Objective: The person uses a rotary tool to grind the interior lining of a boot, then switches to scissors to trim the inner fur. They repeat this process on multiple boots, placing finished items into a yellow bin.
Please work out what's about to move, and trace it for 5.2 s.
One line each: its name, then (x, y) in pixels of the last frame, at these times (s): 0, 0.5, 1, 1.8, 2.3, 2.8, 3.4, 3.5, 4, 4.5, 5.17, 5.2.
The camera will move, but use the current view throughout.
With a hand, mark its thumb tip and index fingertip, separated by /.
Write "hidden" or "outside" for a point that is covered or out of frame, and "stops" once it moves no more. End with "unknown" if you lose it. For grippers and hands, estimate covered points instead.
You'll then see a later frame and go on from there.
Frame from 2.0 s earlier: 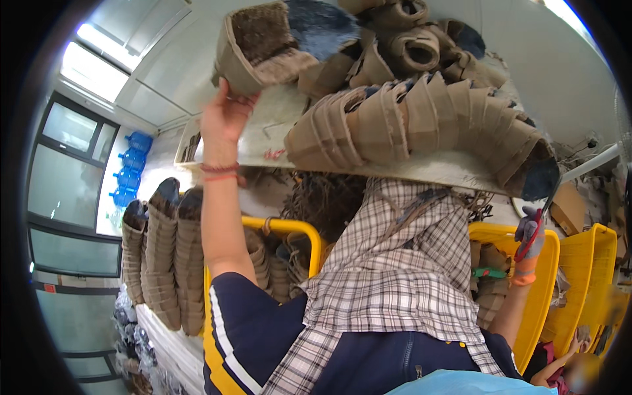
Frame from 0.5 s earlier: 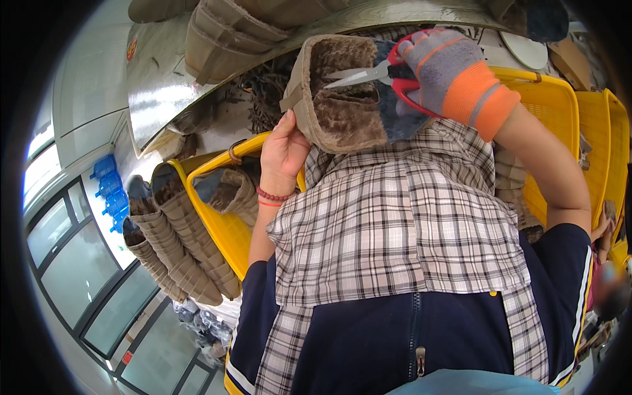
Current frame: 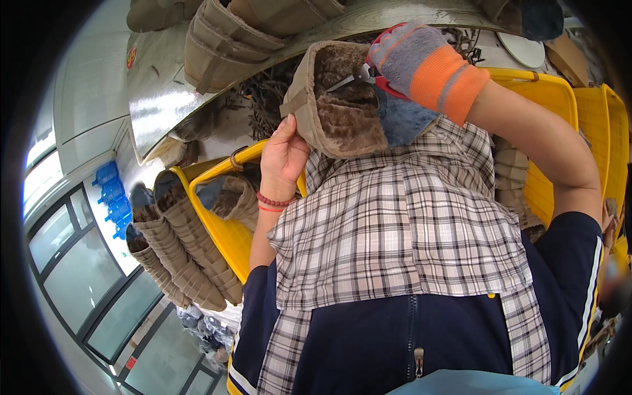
red-handled scissors: (365, 74) (392, 87) (369, 78) (582, 71) outside outside outside outside outside outside outside outside
tan fur-lined boot upper: (353, 101) (351, 98) (350, 100) (570, 53) (523, 1) outside outside outside outside outside outside outside
long nested stack of tan boot uppers: (272, 25) (272, 25) (272, 25) (272, 25) outside outside outside outside outside outside stops
left hand: (285, 117)/(298, 104) (288, 115)/(301, 101) (289, 117)/(302, 103) outside outside (212, 12)/outside outside outside outside outside unknown
right hand: (395, 76)/(387, 55) (408, 96)/(411, 75) (398, 82)/(396, 64) (547, 50)/(562, 48) outside outside outside outside outside outside outside outside

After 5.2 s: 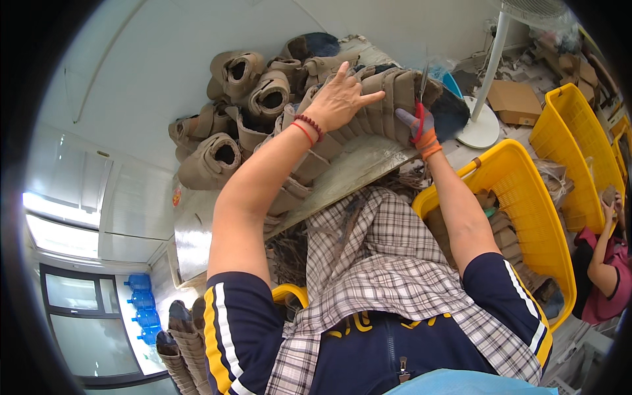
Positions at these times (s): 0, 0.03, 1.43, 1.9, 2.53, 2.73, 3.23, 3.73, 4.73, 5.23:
red-handled scissors: (421, 103) (419, 102) (225, 223) hidden hidden hidden (215, 245) stops
tan fur-lined boot upper: (434, 107) (433, 107) (445, 101) (429, 107) (405, 99) (404, 86) (415, 95) (389, 115) (256, 307) (256, 306)
long nested stack of tan boot uppers: (331, 128) (329, 130) (322, 133) (274, 158) (238, 172) (240, 168) (263, 164) (249, 268) (263, 366) (233, 370)
left hand: (352, 97)/(382, 91) (352, 98)/(381, 90) (218, 228)/(224, 232) (283, 251)/(272, 236) (217, 247)/(217, 234) (215, 251)/(215, 238) (218, 221)/(225, 212) (241, 340)/(235, 316) outside (285, 334)/(277, 323)
right hand: (398, 111)/(403, 102) (398, 111)/(403, 102) (412, 85)/(415, 84) (405, 109)/(398, 96) (393, 106)/(379, 92) (390, 83)/(384, 81) (401, 89)/(390, 88) (385, 115)/(373, 113) (263, 315)/(256, 299) (256, 317)/(249, 303)

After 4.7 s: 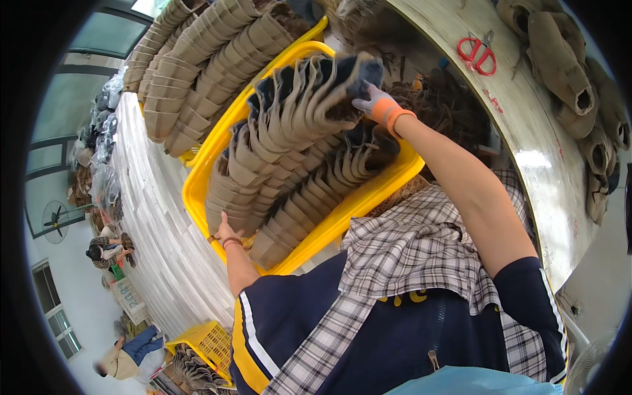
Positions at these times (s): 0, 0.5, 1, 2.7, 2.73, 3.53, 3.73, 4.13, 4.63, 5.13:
red-handled scissors: (479, 51) (479, 51) (479, 51) (565, 212) (565, 213) (562, 246) stops
tan fur-lined boot upper: (354, 89) (362, 92) (277, 62) hidden hidden hidden hidden hidden hidden hidden
long nested stack of tan boot uppers: (272, 133) (277, 133) (272, 132) (357, 107) stops
tan fur-lined boot upper: (560, 61) (560, 61) (560, 61) (560, 61) (560, 61) (462, 5) (454, 14) (495, 49) (521, 107) (520, 185)
left hand: (219, 216)/(216, 227) (336, 144)/(350, 129) (286, 101)/(283, 96) (584, 141)/(586, 131) (590, 128)/(591, 113) outside outside (507, 22)/(518, 34) (535, 76)/(549, 98) (545, 154)/(548, 180)
right hand: (349, 104)/(362, 83) (348, 97)/(357, 77) (476, 170)/(476, 154) (551, 197)/(552, 198) (551, 199)/(552, 200) (542, 243)/(550, 246) stops

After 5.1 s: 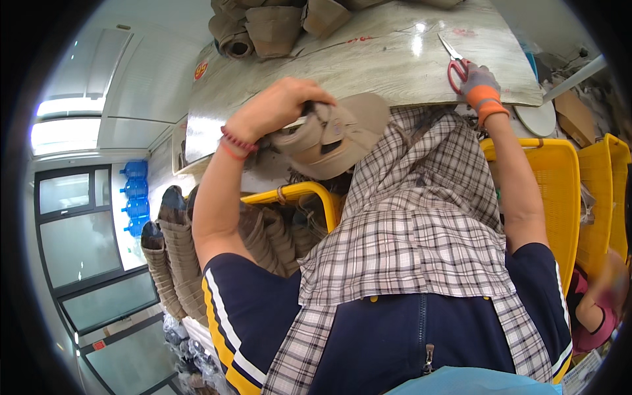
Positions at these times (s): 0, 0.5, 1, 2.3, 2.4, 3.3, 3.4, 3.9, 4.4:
red-handled scissors: (456, 62) (465, 81) (407, 155) (388, 175) (385, 175) (408, 175) (402, 181) (412, 189) (434, 158)
tan fur-lined boot upper: (331, 133) (360, 162) (364, 165) (365, 175) (365, 177) (368, 178) (367, 178) (373, 175) (362, 174)
left hand: (299, 102)/(331, 97) (316, 166)/(322, 155) (329, 164)/(329, 163) (335, 188)/(339, 184) (333, 187)/(337, 183) (334, 187)/(337, 182) (334, 188)/(337, 183) (342, 189)/(340, 179) (318, 155)/(332, 146)
right hand: (469, 80)/(471, 69) (477, 96)/(476, 84) (418, 162)/(421, 142) (401, 179)/(403, 166) (402, 177)/(403, 167) (421, 188)/(423, 161) (416, 194)/(419, 169) (426, 196)/(426, 179) (438, 178)/(446, 157)

